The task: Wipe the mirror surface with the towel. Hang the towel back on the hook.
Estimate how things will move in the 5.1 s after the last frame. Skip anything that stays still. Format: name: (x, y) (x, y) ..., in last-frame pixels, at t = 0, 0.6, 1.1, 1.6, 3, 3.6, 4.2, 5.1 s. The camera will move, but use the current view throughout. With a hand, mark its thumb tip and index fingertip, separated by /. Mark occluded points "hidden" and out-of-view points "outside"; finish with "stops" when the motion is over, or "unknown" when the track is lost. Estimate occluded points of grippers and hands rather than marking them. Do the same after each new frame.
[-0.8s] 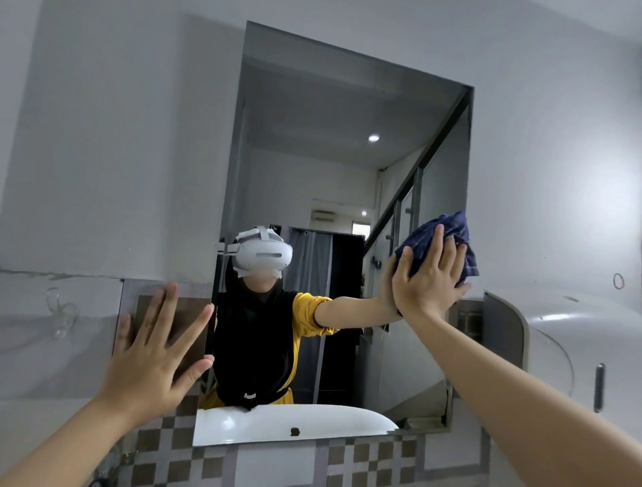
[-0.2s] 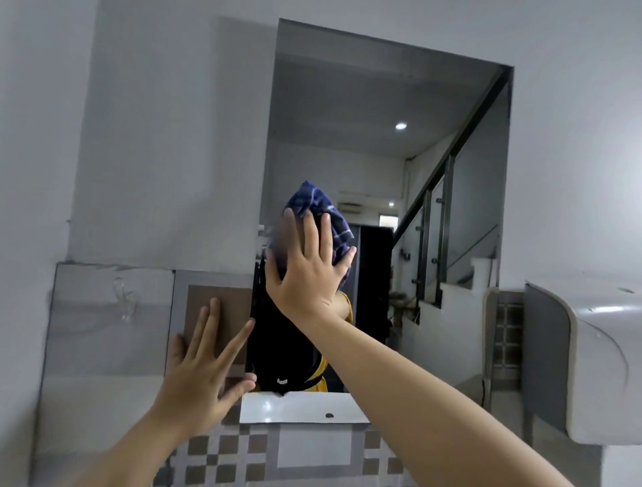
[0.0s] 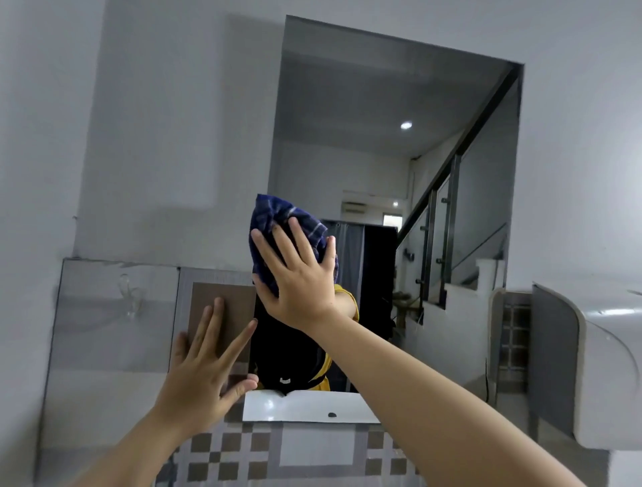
blue plaid towel: (291, 237) (431, 261) (470, 313) (344, 287) (481, 368) (360, 375) (227, 393) (148, 406)
left hand: (258, 380)/(249, 322) (258, 381)/(251, 321) (260, 381)/(252, 319) (254, 397)/(246, 337) (255, 413)/(249, 359) (232, 408)/(237, 351) (200, 366)/(224, 346) (133, 355)/(146, 343)
right hand: (260, 274)/(260, 233) (401, 290)/(409, 252) (438, 314)/(471, 293) (302, 309)/(326, 274) (452, 387)/(469, 355) (323, 388)/(348, 362) (212, 408)/(235, 366) (161, 360)/(163, 348)

